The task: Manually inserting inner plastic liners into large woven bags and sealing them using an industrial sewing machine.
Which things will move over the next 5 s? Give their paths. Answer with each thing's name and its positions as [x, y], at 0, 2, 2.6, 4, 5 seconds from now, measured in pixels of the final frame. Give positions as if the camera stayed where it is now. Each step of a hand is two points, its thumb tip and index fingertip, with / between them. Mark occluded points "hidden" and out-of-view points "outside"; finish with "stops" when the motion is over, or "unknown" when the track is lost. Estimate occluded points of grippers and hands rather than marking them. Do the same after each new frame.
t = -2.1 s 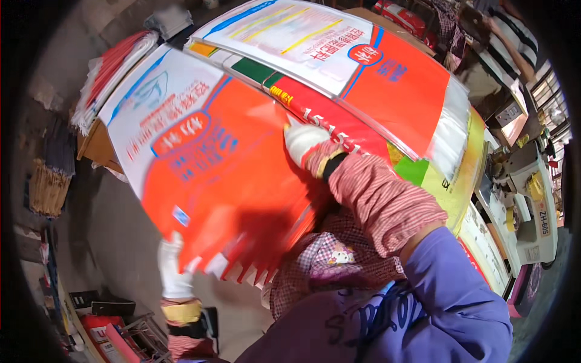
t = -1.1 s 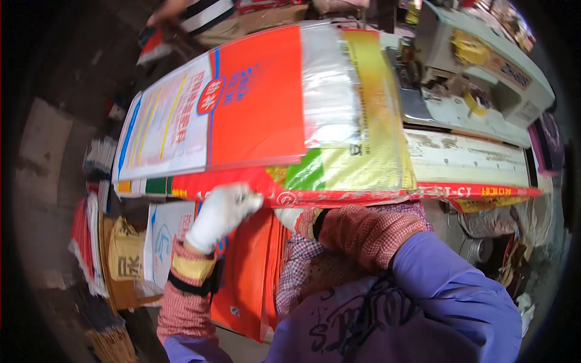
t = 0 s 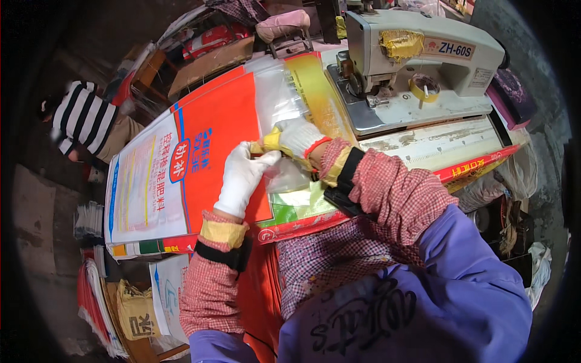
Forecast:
orange and white woven bag with liner: [189, 163] [200, 206] [199, 228] [206, 202] [217, 211]
left hand: [273, 152]/[268, 151] [294, 306]/[292, 302] [257, 117]/[260, 111] [270, 2]/outside [290, 14]/[273, 14]
right hand: [264, 144]/[276, 140] [264, 141]/[261, 138] [246, 173]/[242, 158] [327, 215]/[325, 206] [335, 173]/[327, 172]

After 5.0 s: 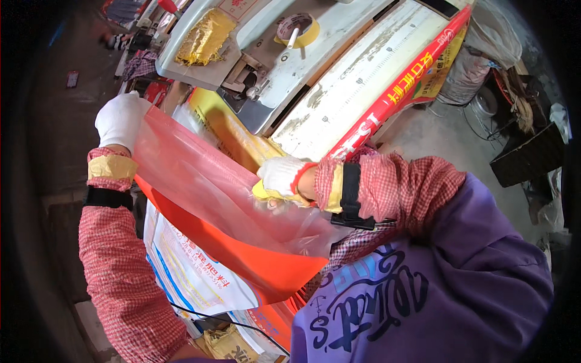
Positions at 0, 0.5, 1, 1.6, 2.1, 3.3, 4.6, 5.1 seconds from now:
orange and white woven bag with liner: [222, 250] [244, 254] [257, 215] [256, 214] [214, 180] [193, 157] [196, 160] [198, 174]
left hand: [135, 99]/[130, 106] [179, 94]/[177, 97] [217, 98]/[218, 88] [228, 108]/[227, 106] [188, 98]/[188, 94] [318, 223]/[322, 203] [280, 266]/[272, 260] [293, 284]/[283, 281]
right hand: [249, 195]/[253, 190] [244, 202]/[252, 201] [341, 179]/[334, 165] [353, 175]/[357, 172] [259, 119]/[258, 116] [266, 181]/[268, 176] [265, 158]/[262, 143] [244, 151]/[248, 150]

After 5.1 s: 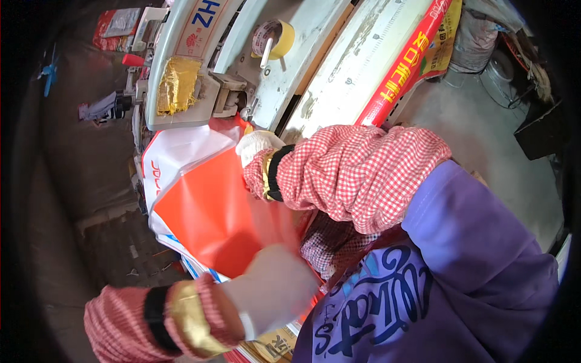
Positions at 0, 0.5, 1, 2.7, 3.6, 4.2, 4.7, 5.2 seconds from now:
orange and white woven bag with liner: [209, 204] [194, 190] [192, 191] [182, 183] [168, 252] [153, 229] [204, 249] [231, 270]
left hand: [296, 296]/[288, 293] [287, 267]/[270, 267] [321, 246]/[324, 239] [258, 154]/[254, 157] [180, 272]/[166, 265] [160, 275]/[155, 269] [223, 288]/[219, 283] [240, 296]/[239, 294]
right hand: [252, 166]/[257, 164] [249, 166]/[253, 163] [251, 163]/[254, 161] [257, 140]/[254, 130] [182, 209]/[178, 208] [165, 163]/[166, 153] [260, 241]/[257, 235] [232, 284]/[217, 287]

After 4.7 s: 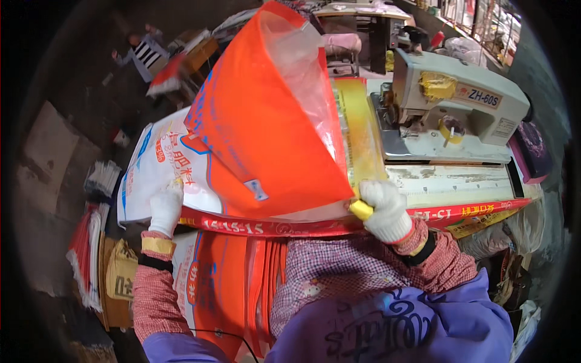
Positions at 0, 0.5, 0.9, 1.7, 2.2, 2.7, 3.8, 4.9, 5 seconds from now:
orange and white woven bag with liner: [245, 145] [242, 191] [244, 188] [249, 197] [209, 207] [200, 220] [158, 272] [212, 281] [213, 277]
left hand: [176, 192]/[178, 184] [174, 217]/[173, 214] [167, 222]/[168, 218] [244, 232]/[247, 208] [252, 309]/[247, 300] [245, 313]/[241, 302] [157, 339]/[158, 332] [249, 304]/[238, 305] [254, 304]/[245, 303]
right hand: [351, 202]/[353, 196] [344, 207]/[331, 193] [341, 81]/[344, 76] [349, 192]/[351, 178] [261, 214]/[264, 209] [273, 190]/[278, 182] [221, 204]/[216, 198] [299, 242]/[284, 229] [311, 217]/[301, 202]

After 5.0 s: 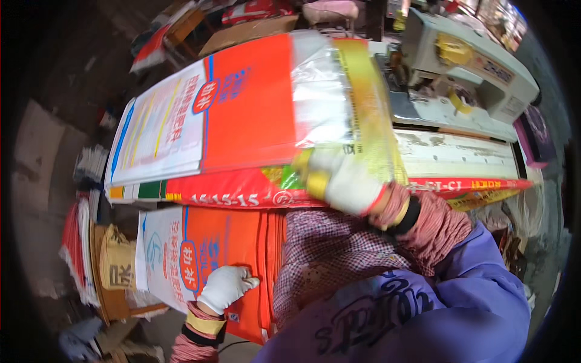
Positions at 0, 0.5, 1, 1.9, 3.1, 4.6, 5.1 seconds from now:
orange and white woven bag with liner: [204, 259] [227, 277] stops
orange and white woven bag with liner: [213, 107] [213, 102] [217, 131] [238, 140] [237, 144] [251, 155] [271, 155]
stack of flat woven bags with protruding liners: [212, 123] [213, 116] [223, 141] [295, 148] stops
left hand: [251, 285]/[241, 285] [272, 261]/[266, 247] [318, 166]/[309, 140] [325, 181]/[332, 178] [297, 195]/[287, 188] outside outside
right hand: [314, 186]/[301, 168] [288, 97]/[293, 97] [298, 206]/[297, 206] [352, 128]/[351, 142] [324, 71]/[325, 70] [316, 263]/[315, 254] [393, 142]/[399, 121]

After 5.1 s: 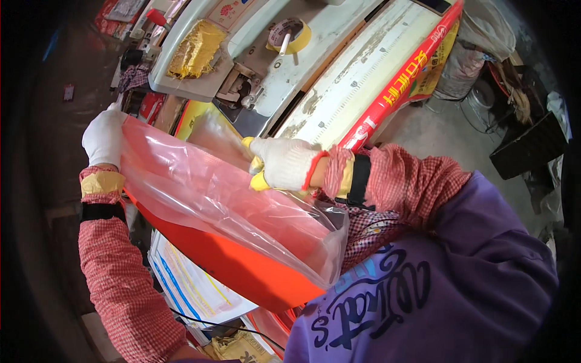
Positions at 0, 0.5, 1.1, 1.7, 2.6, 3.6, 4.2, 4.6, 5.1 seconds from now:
orange and white woven bag with liner: [222, 250] [219, 254] [264, 234] [263, 225] [223, 193] [188, 178] [199, 181] [182, 149] [183, 155]
left hand: [116, 115]/[113, 116] [103, 119]/[100, 115] [212, 115]/[215, 109] [223, 114]/[226, 111] [210, 125]/[209, 119] [227, 288]/[214, 287] [300, 275]/[296, 271] [261, 247]/[236, 225] [223, 247]/[208, 236]
right hand: [255, 184]/[251, 151] [257, 206]/[260, 194] [352, 196]/[344, 189] [363, 189]/[363, 184] [253, 125]/[255, 120] [246, 131]/[247, 126] [262, 152]/[258, 139] [252, 154]/[258, 153] [250, 120]/[254, 129]

